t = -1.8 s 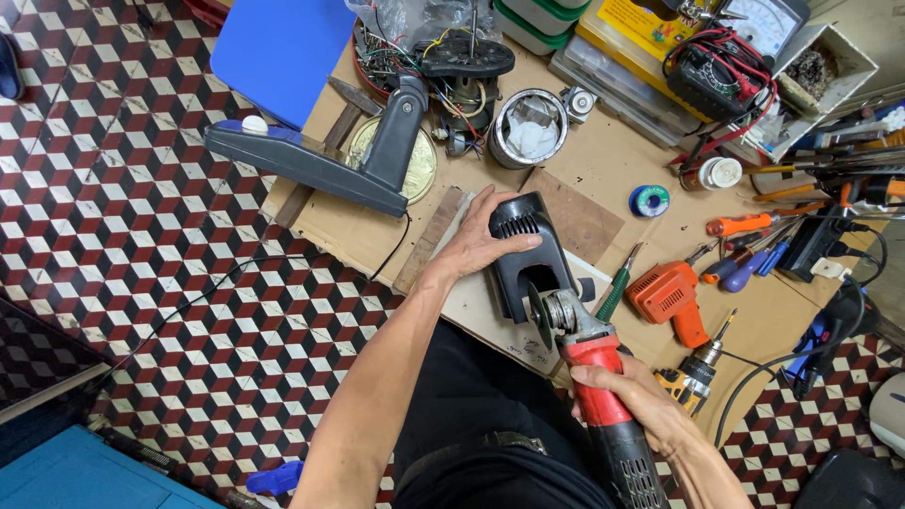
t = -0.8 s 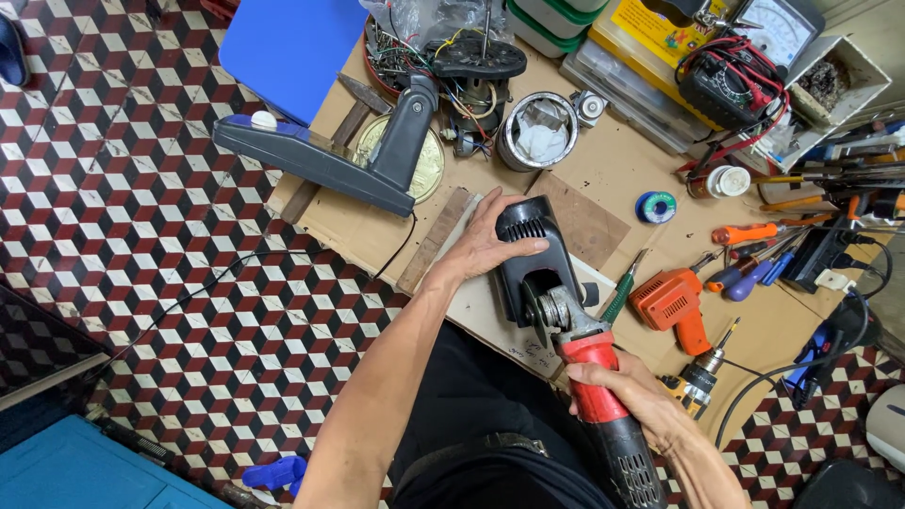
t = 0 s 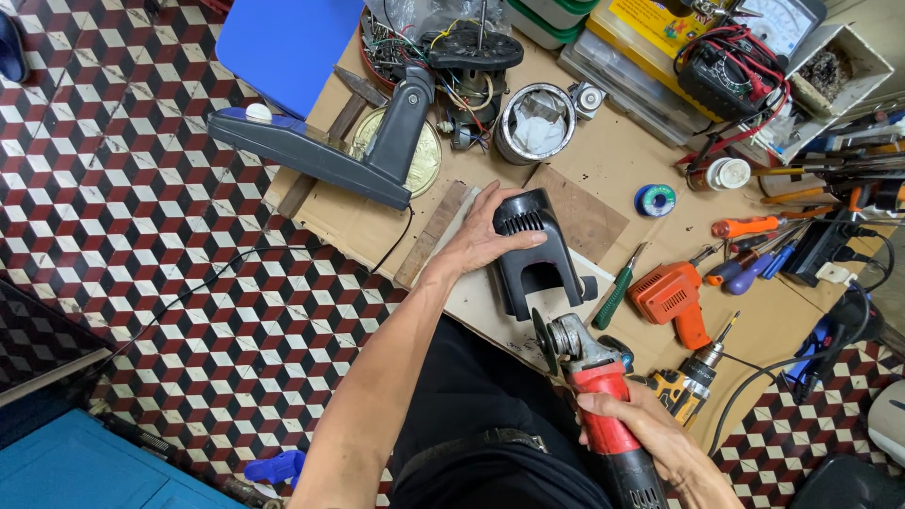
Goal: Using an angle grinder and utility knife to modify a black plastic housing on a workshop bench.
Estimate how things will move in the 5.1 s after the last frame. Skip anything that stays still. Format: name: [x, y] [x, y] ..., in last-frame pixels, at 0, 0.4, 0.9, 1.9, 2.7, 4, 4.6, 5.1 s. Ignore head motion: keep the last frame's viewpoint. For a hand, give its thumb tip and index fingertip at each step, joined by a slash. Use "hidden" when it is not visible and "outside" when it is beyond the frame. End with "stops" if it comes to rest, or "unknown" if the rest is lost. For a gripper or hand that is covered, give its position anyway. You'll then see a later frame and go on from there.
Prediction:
black plastic housing: [534, 252] [534, 251] [534, 250] [529, 254] [513, 248] [500, 242] [435, 240] [435, 240]
red and black angle grinder: [604, 404] [598, 386] [593, 380] [650, 419] [669, 418] [752, 396] [728, 442] outside
left hand: [539, 245]/[523, 191] [538, 245]/[522, 192] [539, 246]/[523, 192] [545, 252]/[540, 197] [535, 260]/[545, 206] [567, 317]/[571, 253] [573, 454]/[604, 401] [562, 494]/[580, 448]
right hand: [585, 397]/[580, 400] [579, 376]/[575, 385] [574, 371]/[570, 374] [636, 403]/[618, 399] [656, 399]/[633, 392] [758, 366]/[719, 349] [721, 403]/[689, 378] [681, 497]/[653, 448]

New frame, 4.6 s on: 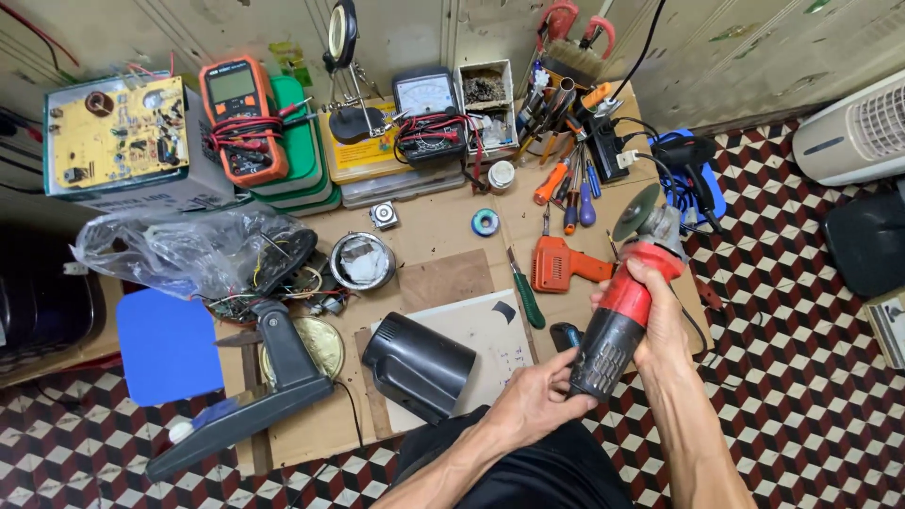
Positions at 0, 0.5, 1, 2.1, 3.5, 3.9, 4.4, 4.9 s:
black plastic housing: [419, 366] [419, 366] [419, 366] [474, 309] [477, 343] [475, 342] [470, 344] [475, 350]
red and black angle grinder: [628, 294] [677, 353] [788, 353] [669, 247] [656, 252] stops
left hand: [589, 405]/[581, 346] [629, 436]/[612, 390] [549, 350]/[528, 312] [481, 294]/[422, 289] [471, 390]/[439, 319] [465, 387]/[438, 322] [461, 392]/[439, 323] [458, 397]/[445, 327]
right hand: [634, 264]/[618, 267] [681, 348]/[646, 335] [745, 359]/[769, 347] [652, 263]/[666, 237] [495, 320]/[492, 325] [487, 323]/[482, 328] [472, 356]/[470, 355] [492, 370]/[500, 374]

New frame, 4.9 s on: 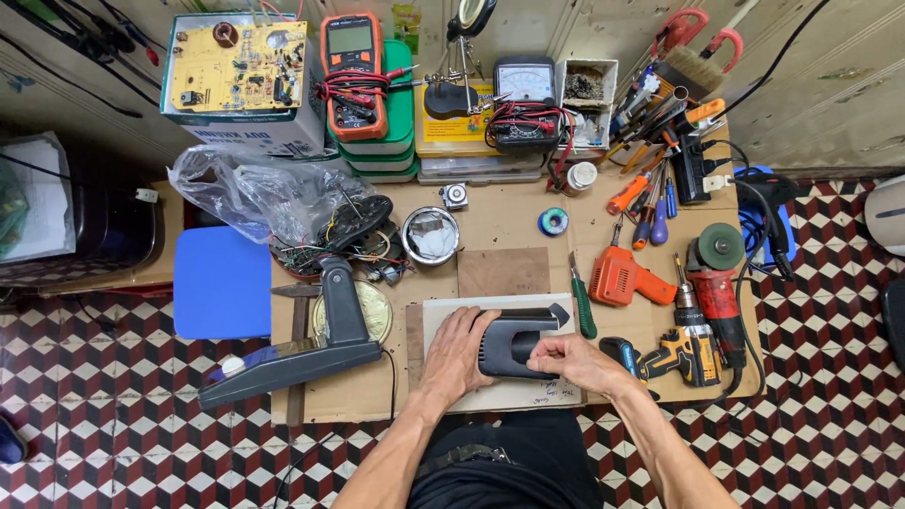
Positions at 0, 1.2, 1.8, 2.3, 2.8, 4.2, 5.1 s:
black plastic housing: [518, 342] [426, 417] [458, 364] [464, 358] [457, 370] [429, 407] [437, 409]
left hand: [490, 383]/[495, 311] [452, 460]/[396, 404] [480, 405]/[414, 365] [491, 399]/[421, 368] [491, 403]/[415, 386] [463, 439]/[388, 423] [460, 445]/[389, 409]
right hand: [530, 365]/[536, 372] [392, 304]/[393, 307] [485, 238]/[492, 230] [465, 237]/[471, 237] [452, 240]/[452, 235] [421, 309]/[407, 301] [397, 322]/[389, 312]

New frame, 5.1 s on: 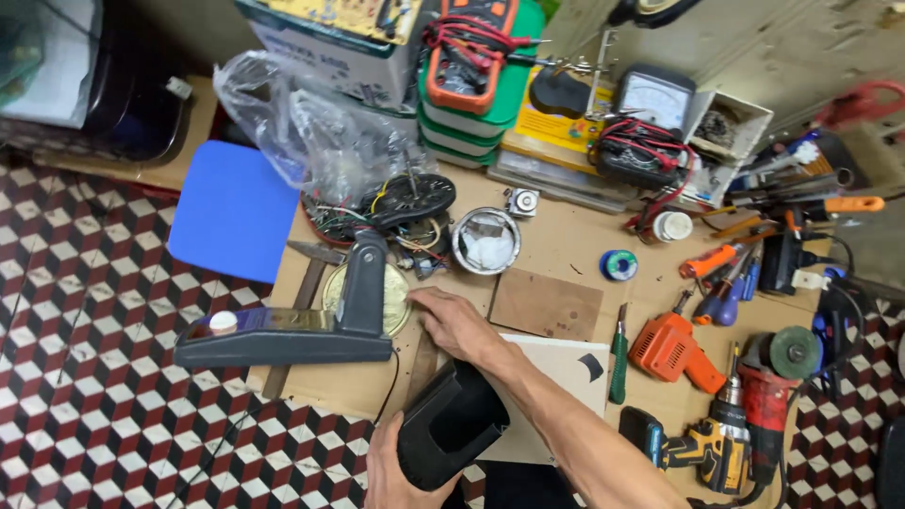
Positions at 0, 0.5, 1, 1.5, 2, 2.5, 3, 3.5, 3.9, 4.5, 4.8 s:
black plastic housing: [451, 424] [523, 394] [518, 396] [468, 410] [464, 410] [503, 439] [445, 444] [545, 381] [565, 391] [589, 399] [593, 403]
small black plastic offcut: [591, 368] [591, 368] [591, 368] [591, 368] [591, 368] [624, 360] [516, 330] [402, 299] stops
left hand: [459, 465]/[397, 404] [523, 432]/[472, 370] [519, 433]/[469, 376] [486, 458]/[419, 401] [475, 458]/[401, 408] [493, 490]/[439, 415] [453, 497]/[391, 429] [536, 430]/[493, 357] [556, 433]/[522, 366] [559, 441]/[561, 369] [558, 449]/[565, 379]
right hand: [431, 310]/[425, 296] [592, 266]/[599, 266] [649, 305]/[649, 304] [496, 303]/[486, 298] [515, 451]/[510, 445] [623, 367]/[635, 362] [489, 317]/[486, 304] [611, 399]/[630, 394] [659, 399]/[658, 391] [650, 423]/[620, 413] [648, 443]/[619, 410]

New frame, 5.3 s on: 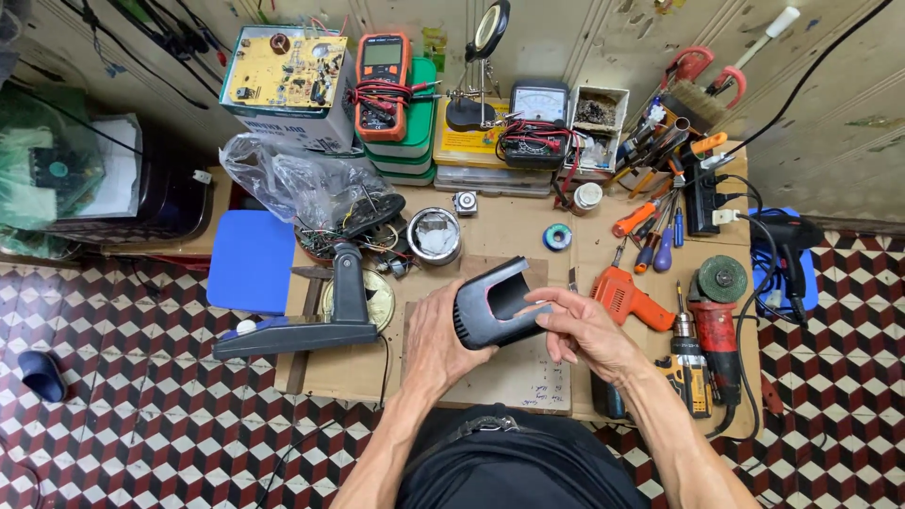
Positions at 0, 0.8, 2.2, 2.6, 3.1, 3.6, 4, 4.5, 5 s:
black plastic housing: [498, 304] [490, 297] [499, 349] [505, 341] [508, 334] [493, 348] [496, 338] [474, 311] [486, 309]
green utility knife: [573, 281] [573, 281] [573, 281] [573, 281] [573, 281] [581, 304] [586, 299] [589, 309] [586, 343]
left hand: [491, 353]/[458, 279] [472, 348]/[458, 271] [489, 315]/[479, 301] [480, 319]/[477, 329] [488, 358]/[488, 328] [481, 379]/[472, 362] [487, 368]/[469, 357] [495, 358]/[493, 347] [505, 351]/[493, 328]
right hand: [541, 316]/[527, 303] [539, 317]/[529, 308] [521, 310]/[527, 299] [517, 359]/[533, 319] [512, 386]/[531, 318] [563, 335]/[575, 322] [580, 324]/[593, 313] [586, 332]/[599, 302] [587, 367]/[572, 365]

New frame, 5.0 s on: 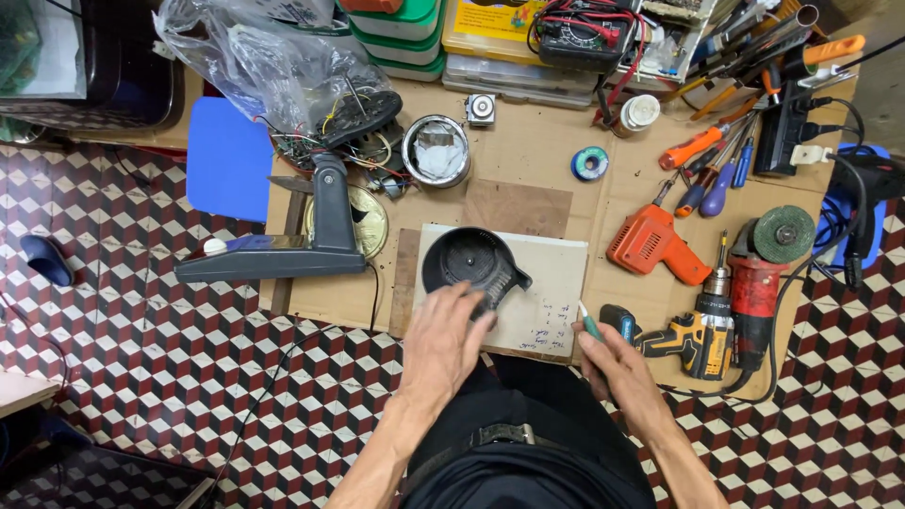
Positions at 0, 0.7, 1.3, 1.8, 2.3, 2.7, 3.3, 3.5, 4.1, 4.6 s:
green utility knife: [591, 328] [522, 332] [521, 314] [510, 312] [505, 311] [500, 315] [547, 367] [516, 310] [513, 305] [544, 333]
left hand: [491, 323]/[480, 295] [455, 238]/[442, 226] [455, 238]/[439, 227] [454, 239]/[438, 228] stops
right hand: [588, 342]/[572, 332] [529, 342]/[519, 328] [533, 318]/[526, 332] [515, 312]/[515, 316] [511, 313]/[511, 311] [507, 315]/[507, 331] [513, 335]/[504, 349] [519, 315]/[520, 333] [505, 305]/[520, 327] [504, 312]/[516, 334]

